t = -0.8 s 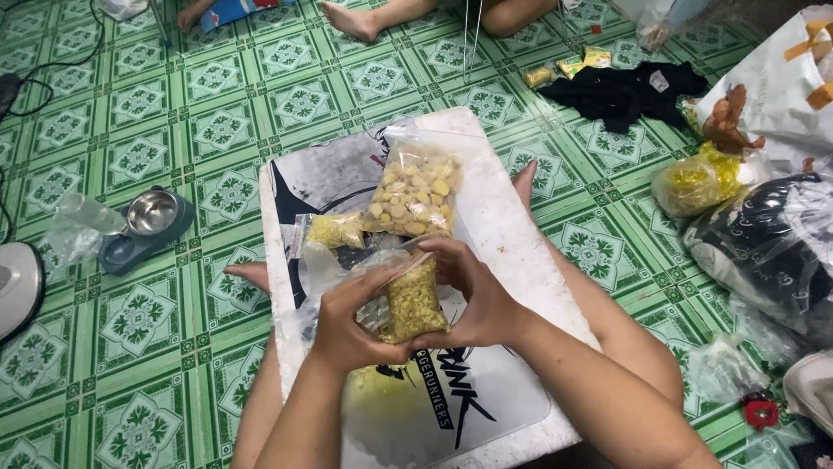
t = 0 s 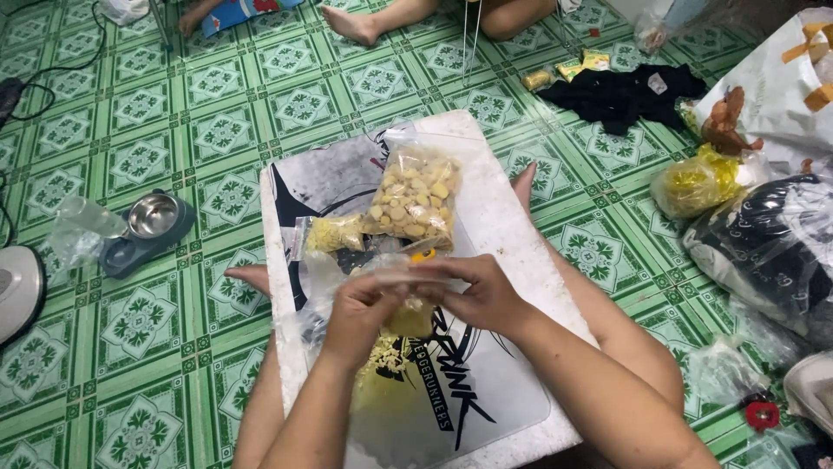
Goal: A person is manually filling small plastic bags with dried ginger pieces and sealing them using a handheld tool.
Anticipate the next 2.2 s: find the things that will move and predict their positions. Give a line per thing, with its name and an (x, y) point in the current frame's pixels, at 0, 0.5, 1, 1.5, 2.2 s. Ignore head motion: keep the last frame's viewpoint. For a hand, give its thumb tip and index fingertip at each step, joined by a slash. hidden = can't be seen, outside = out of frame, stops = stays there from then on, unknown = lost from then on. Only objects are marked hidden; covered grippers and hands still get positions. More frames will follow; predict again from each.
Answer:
small clear zip bag of chopped ginger: (411, 310) (417, 309) (424, 325) (417, 315) (414, 296)
left hand: (404, 290)/(410, 282) (409, 282)/(415, 279) (412, 303)/(414, 294) (400, 285)/(408, 275) (426, 326)/(410, 266)
right hand: (422, 295)/(412, 269) (425, 285)/(419, 276) (424, 293)/(411, 284) (417, 322)/(405, 278) (418, 322)/(411, 262)

